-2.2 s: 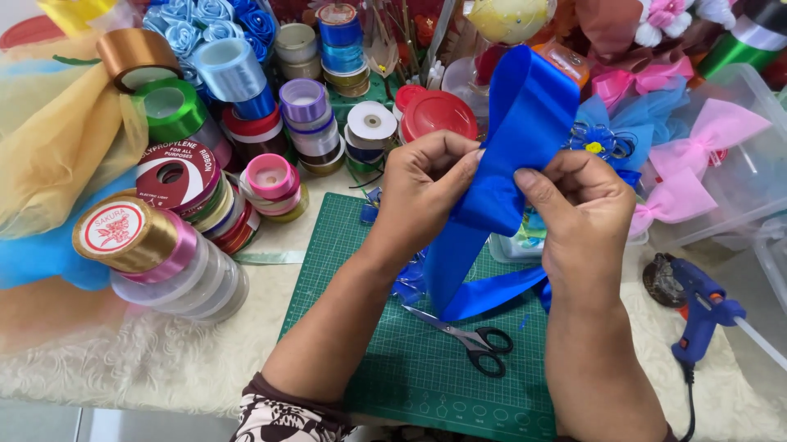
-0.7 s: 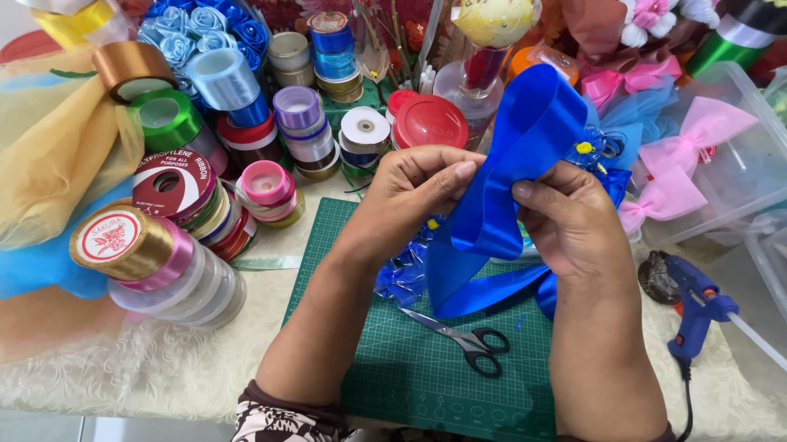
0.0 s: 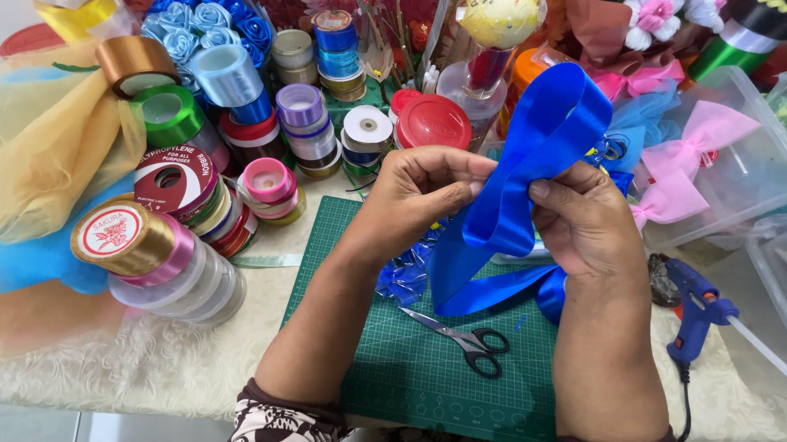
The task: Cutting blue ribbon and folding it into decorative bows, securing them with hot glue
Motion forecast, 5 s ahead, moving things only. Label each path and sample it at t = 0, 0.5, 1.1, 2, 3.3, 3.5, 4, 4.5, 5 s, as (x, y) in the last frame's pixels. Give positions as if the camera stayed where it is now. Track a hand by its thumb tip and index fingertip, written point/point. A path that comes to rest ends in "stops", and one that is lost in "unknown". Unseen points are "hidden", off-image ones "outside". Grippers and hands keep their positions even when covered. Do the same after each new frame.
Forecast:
black-handled scissors: (464, 340) (464, 340) (464, 340) (552, 365) (480, 308) stops
blue satin ribbon strip: (531, 153) (512, 143) (493, 181) (497, 176) (495, 173) stops
left hand: (482, 193)/(492, 169) (465, 171)/(471, 132) (428, 190)/(441, 142) (431, 215)/(457, 173) (445, 215)/(466, 183) stops
right hand: (529, 193)/(532, 172) (543, 166)/(559, 159) (511, 303)/(507, 297) (554, 412)/(553, 395) (489, 351)/(470, 344) (492, 350)/(472, 345) (492, 350)/(477, 349) (490, 355)/(477, 352) (483, 358)/(480, 354)

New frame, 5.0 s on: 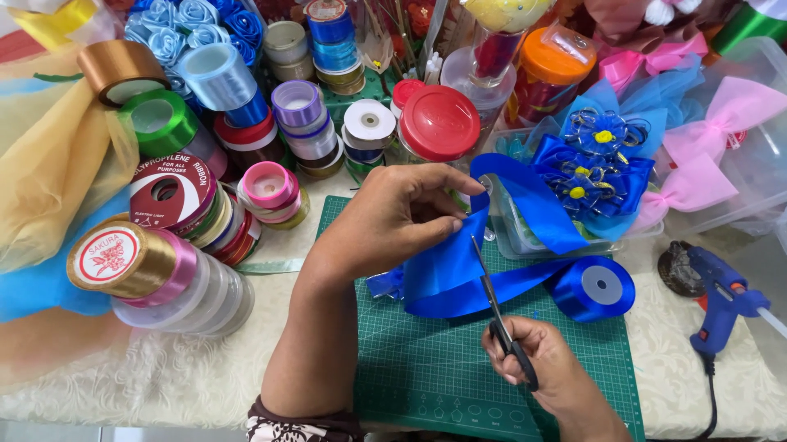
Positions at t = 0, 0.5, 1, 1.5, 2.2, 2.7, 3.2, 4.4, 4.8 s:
black-handled scissors: (498, 319) (497, 321) (499, 331) (500, 328) (501, 326) (504, 328) (510, 365) stops
blue satin ribbon strip: (508, 172) (509, 178) (509, 181) (511, 185) (512, 184) (511, 193) (517, 194) (521, 360) (488, 253)
blue satin ribbon strip: hidden hidden hidden hidden hidden hidden (461, 264) (466, 310) hidden
left hand: (458, 227)/(482, 192) (468, 251)/(488, 212) (459, 267)/(487, 239) (471, 279)/(498, 250) (466, 282)/(497, 256) (462, 277)/(492, 255) (473, 225)/(479, 192) (472, 220)/(461, 259) (469, 173)/(499, 133)
right hand: (502, 364)/(498, 357) (504, 370)/(497, 361) (513, 378)/(503, 374) (512, 377)/(502, 371) (510, 372)/(506, 374) (510, 381)/(524, 378) (544, 346)/(530, 303) (501, 273)/(497, 263) (504, 205)/(519, 177)

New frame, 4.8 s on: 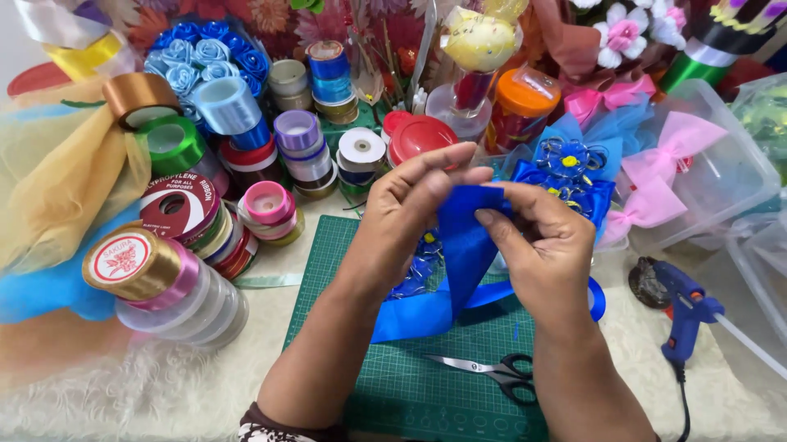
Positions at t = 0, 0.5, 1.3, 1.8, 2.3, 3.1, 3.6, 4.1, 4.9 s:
blue satin ribbon strip: (465, 252) (483, 250) (458, 257) (395, 208) (381, 190) (364, 199) (363, 200) (416, 279) (417, 287)
left hand: (445, 179)/(471, 149) (480, 189)/(452, 131) (460, 188)/(433, 127) (309, 127)/(247, 88) (243, 118)/(182, 96) (196, 127)/(129, 109) (196, 128)/(126, 105) (311, 212)/(267, 151) (480, 284)/(453, 266)
right hand: (478, 212)/(490, 188) (512, 195)/(534, 160) (475, 209)/(478, 191) (450, 257)/(436, 248) (500, 241)/(492, 223) (514, 252)/(513, 255) (513, 256)/(512, 257) (499, 273)/(495, 273) (496, 274)/(487, 263)

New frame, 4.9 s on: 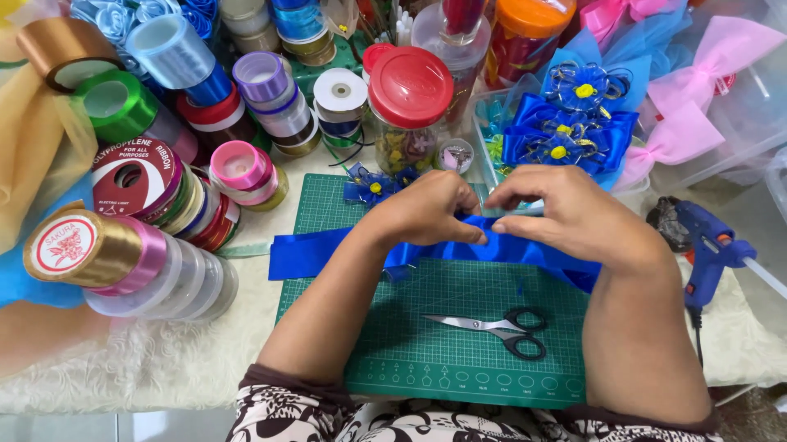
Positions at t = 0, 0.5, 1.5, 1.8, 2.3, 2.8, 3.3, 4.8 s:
black-handled scissors: (496, 328) (513, 335) (507, 365) (497, 358) (497, 358) (496, 359) (495, 356) (472, 352)
blue satin ribbon strip: (412, 249) (400, 249) (355, 305) (350, 303) (354, 303) (354, 301) (352, 300) (366, 264)
blue satin ribbon strip: hidden (406, 256) (402, 339) (397, 344) (399, 344) (399, 342) (397, 346) (361, 307)
left hand: (482, 241)/(451, 223) (479, 232)/(471, 229) (454, 304)/(431, 309) (446, 305)/(418, 308) (447, 306)/(421, 309) (441, 304)/(419, 306) (445, 311)/(419, 310) (369, 255)/(350, 271)
right hand: (499, 232)/(489, 219) (544, 361)/(545, 334) (534, 379)/(483, 388) (519, 389)/(475, 387) (520, 372)/(481, 390) (499, 404)/(500, 399) (507, 399)/(494, 405) (502, 382)/(500, 353)

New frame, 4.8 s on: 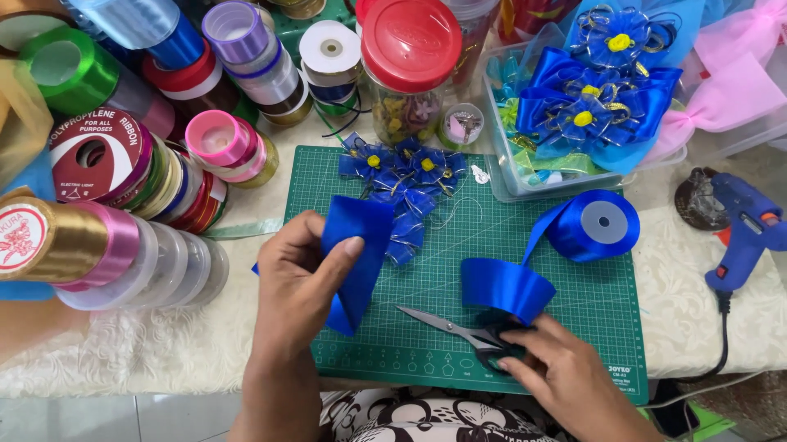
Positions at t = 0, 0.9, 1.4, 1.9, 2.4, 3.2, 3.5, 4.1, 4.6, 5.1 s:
blue satin ribbon strip: (354, 252) (384, 133) (471, 110) (480, 126) (504, 159) (547, 201) (548, 204) (544, 213) (541, 215) (551, 217)
blue satin ribbon strip: (349, 301) (418, 256) (463, 259) (452, 286) (430, 296) (479, 292) (474, 300) (471, 298) (466, 299) (464, 298)
left hand: (357, 241)/(337, 260) (397, 144)/(362, 77) (470, 120)/(490, 62) (444, 101)/(493, 62) (494, 113)/(540, 88) (554, 151)/(576, 168) (554, 159)/(580, 171) (559, 156)/(597, 122) (560, 169)/(580, 118) (540, 147)/(540, 132)
right hand: (504, 368)/(503, 338) (585, 285)/(586, 270) (515, 162)/(522, 160) (506, 148)/(522, 151) (568, 116)/(587, 91) (620, 101)/(638, 106) (619, 104)/(639, 101) (609, 106)/(631, 103) (605, 107)/(624, 109) (615, 109)/(639, 109)

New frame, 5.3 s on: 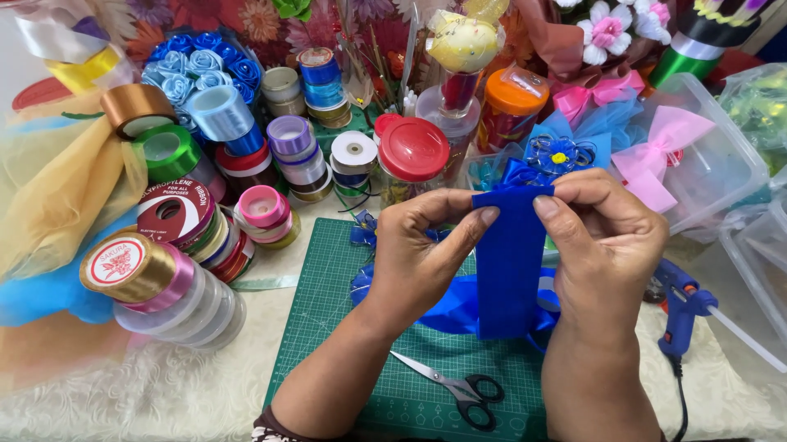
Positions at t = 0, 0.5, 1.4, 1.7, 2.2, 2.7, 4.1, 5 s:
blue satin ribbon strip: (509, 260) (498, 263) (352, 193) (361, 203) (356, 210) (306, 223) (320, 215) (305, 214)
blue satin ribbon strip: (453, 313) (414, 317) stops
left hand: (495, 214)/(497, 206) (495, 217)/(493, 208) (254, 138)/(255, 171) (259, 134)/(263, 157) (254, 140)/(256, 160) (198, 194)/(212, 177) (182, 147)/(182, 150) (171, 140)/(173, 134)
right hand: (541, 197)/(555, 196) (528, 200)/(540, 199) (463, 266)/(451, 242) (464, 283)/(466, 280) (474, 289)/(476, 280) (454, 282)/(448, 283) (474, 307)/(482, 293) (466, 307)/(469, 294)

